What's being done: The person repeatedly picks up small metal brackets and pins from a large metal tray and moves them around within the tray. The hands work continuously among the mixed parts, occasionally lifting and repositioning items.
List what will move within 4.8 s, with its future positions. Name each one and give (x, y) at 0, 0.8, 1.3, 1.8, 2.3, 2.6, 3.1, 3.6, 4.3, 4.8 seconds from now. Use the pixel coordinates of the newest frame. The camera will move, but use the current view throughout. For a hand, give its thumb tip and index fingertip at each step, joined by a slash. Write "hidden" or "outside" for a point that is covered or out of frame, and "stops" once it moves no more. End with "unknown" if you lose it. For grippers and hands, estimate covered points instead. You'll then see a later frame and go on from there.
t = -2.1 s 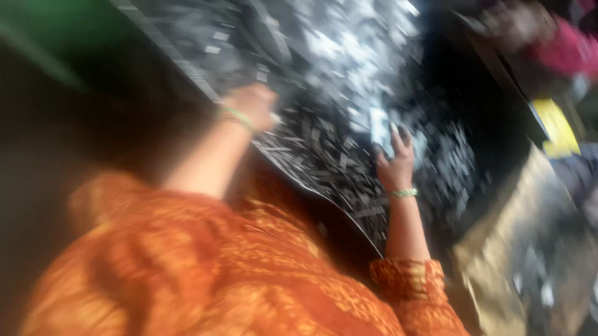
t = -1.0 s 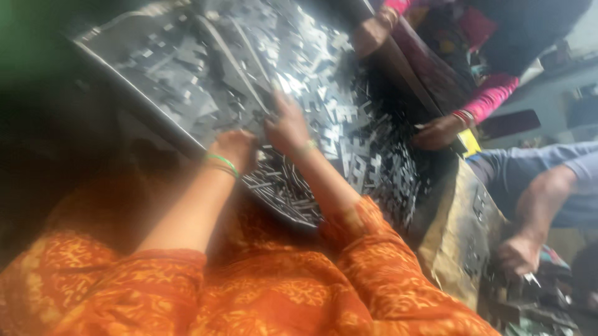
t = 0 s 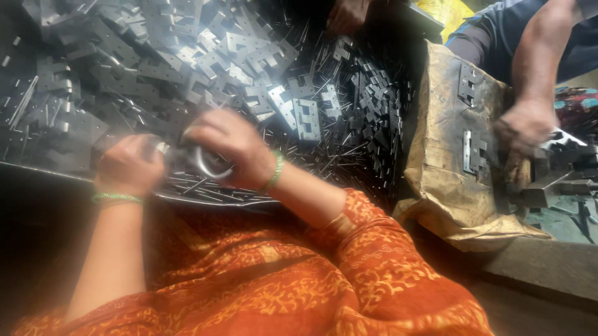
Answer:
U-shaped metal rod: (210, 161) (272, 85) (212, 97) (125, 69) (154, 61) (129, 51) (112, 74) (359, 71) (377, 91) (342, 119)
notched steel hinge plates: (159, 149) (160, 155) (162, 156) (154, 152) (155, 161) (146, 159) (156, 157) (162, 154) (151, 160) (143, 165)
left hand: (154, 149)/(153, 136) (159, 150)/(154, 139) (162, 152)/(156, 145) (156, 152)/(152, 143) (161, 155)/(150, 145) (156, 156)/(143, 149) (151, 155)/(146, 152) (158, 164)/(147, 152) (146, 174)/(135, 164) (137, 180)/(129, 173)
right hand: (191, 153)/(196, 138) (228, 74)/(240, 62) (192, 98)/(185, 72) (88, 83)/(74, 45) (142, 60)/(131, 31) (142, 61)/(127, 28) (122, 46)/(92, 6) (369, 75)/(362, 55) (374, 88)/(384, 85) (336, 118)/(342, 107)

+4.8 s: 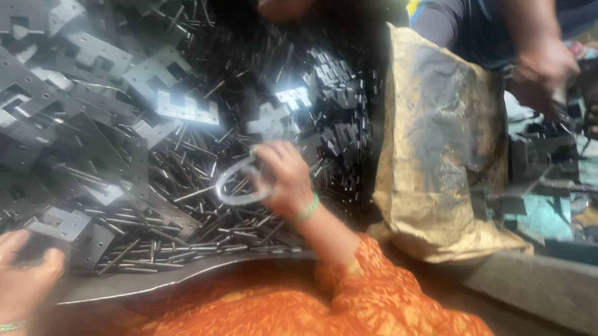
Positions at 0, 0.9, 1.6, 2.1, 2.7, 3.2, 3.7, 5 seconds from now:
U-shaped metal rod: (245, 182) (322, 115) (339, 130) (157, 219) (271, 83) (178, 185) (175, 200) (145, 94)
notched steel hinge plates: (54, 231) (44, 237) (37, 237) (35, 231) (45, 237) (40, 246) (26, 237) (35, 242)
left hand: (50, 252)/(36, 247) (46, 258)/(31, 255) (36, 253)/(25, 246) (33, 244)/(27, 234) (40, 249)/(26, 236) (19, 254)/(14, 238) (12, 250)/(6, 237) (49, 244)/(16, 236)
right hand: (247, 169)/(254, 151) (322, 114)/(326, 106) (338, 137)/(345, 130) (164, 195)/(165, 173) (278, 96)/(278, 84) (189, 177)/(191, 158) (167, 193)/(165, 182) (159, 77)/(155, 61)

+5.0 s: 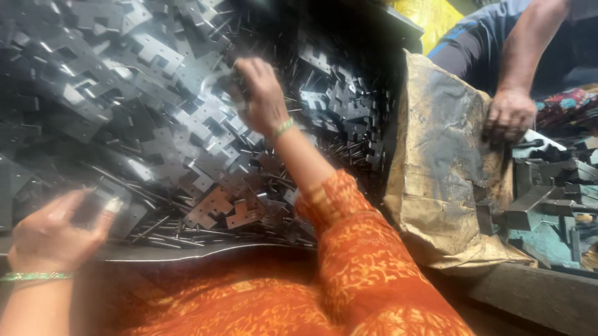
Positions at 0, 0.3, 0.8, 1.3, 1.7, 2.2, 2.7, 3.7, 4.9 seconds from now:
U-shaped metal rod: (224, 86) (352, 87) (297, 98) (190, 195) (271, 239) (268, 236) (283, 237) (262, 242) (263, 237)
notched steel hinge plates: (103, 201) (97, 207) (94, 204) (96, 199) (104, 197) (143, 186) (160, 209) (59, 263) (54, 252)
left hand: (114, 204)/(87, 193) (115, 205)/(89, 194) (112, 207)/(88, 191) (114, 206)/(87, 186) (117, 200)/(89, 192) (166, 197)/(149, 184) (187, 221)/(160, 208) (75, 250)/(74, 232) (51, 248)/(63, 227)
right hand: (238, 74)/(240, 60) (351, 83)/(367, 68) (292, 93)/(297, 82) (200, 192)/(186, 170) (257, 249)/(245, 231) (251, 242)/(242, 225) (268, 249)/(257, 232) (254, 252)/(245, 237) (251, 245)/(244, 227)

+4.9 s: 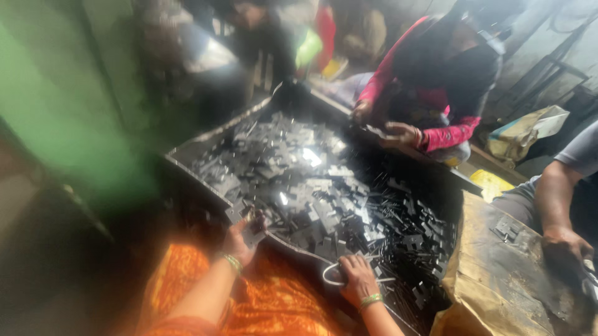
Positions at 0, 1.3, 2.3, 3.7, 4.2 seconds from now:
U-shaped metal rod: (353, 273) (201, 162) (185, 198) stops
notched steel hinge plates: (245, 222) (151, 229) (257, 212) (377, 219) (432, 234)
left hand: (248, 217)/(254, 212) (143, 230)/(148, 222) (248, 223)/(249, 216) (300, 239)/(285, 236) (264, 232)/(263, 230)
right hand: (342, 279)/(342, 258) (195, 177)/(189, 168) (337, 245)/(338, 229) (398, 250)/(393, 236) (436, 257)/(434, 249)

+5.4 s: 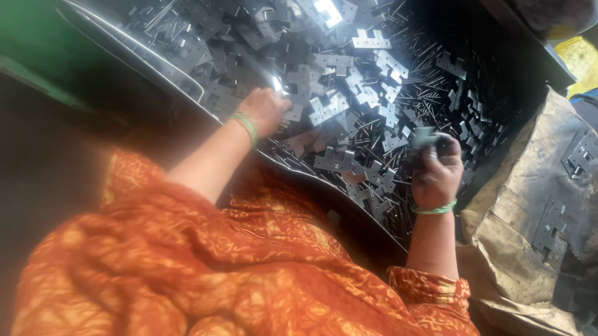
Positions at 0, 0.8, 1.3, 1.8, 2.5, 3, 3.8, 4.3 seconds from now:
notched steel hinge plates: (425, 142) (423, 121) (555, 238) (555, 238) (555, 238) (555, 238) hidden hidden
notched steel hinge leaf: hidden hidden hidden hidden (397, 131) (404, 143) (403, 138) (370, 144)
notched steel hinge leaf: hidden hidden hidden hidden hidden hidden (220, 60) (353, 124)
left hand: (277, 116)/(283, 111) (311, 105)/(290, 82) (300, 84)/(284, 75) (267, 103)/(270, 102) (266, 120)/(269, 117) (280, 122)/(281, 124) (245, 68)/(248, 60) (347, 134)/(350, 116)
right hand: (428, 149)/(440, 137) (429, 146)/(435, 128) (452, 168)/(453, 147) (435, 148)/(433, 137) (400, 155)/(408, 137) (407, 164)/(413, 147) (402, 154)/(409, 131) (381, 150)/(387, 125)

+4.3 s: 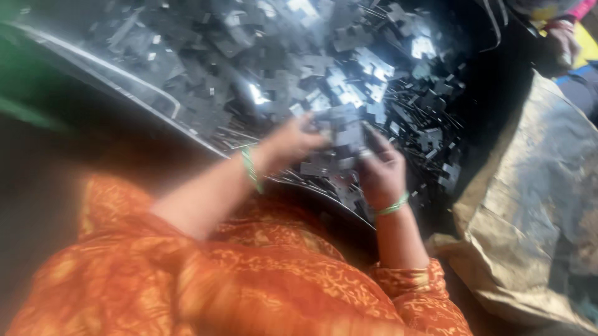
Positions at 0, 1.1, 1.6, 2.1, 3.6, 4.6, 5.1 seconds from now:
notched steel hinge leaf: (349, 145) (544, 226) hidden hidden hidden hidden hidden
notched steel hinge leaf: hidden hidden (401, 148) (372, 148) (536, 205) hidden hidden
notched steel hinge leaf: hidden hidden hidden hidden hidden (404, 134) (369, 132)
left hand: (326, 135)/(329, 116) (290, 94)/(295, 73) (298, 151)/(302, 136) (263, 114)/(270, 101) (238, 87)/(239, 71) (277, 103)/(273, 103) (286, 111)/(275, 103)
right hand: (361, 149)/(366, 123) (368, 178)/(368, 159) (389, 148)/(393, 139) (384, 151)/(391, 144) (451, 152)/(455, 139) (406, 149)/(410, 134) (369, 149)/(368, 129)

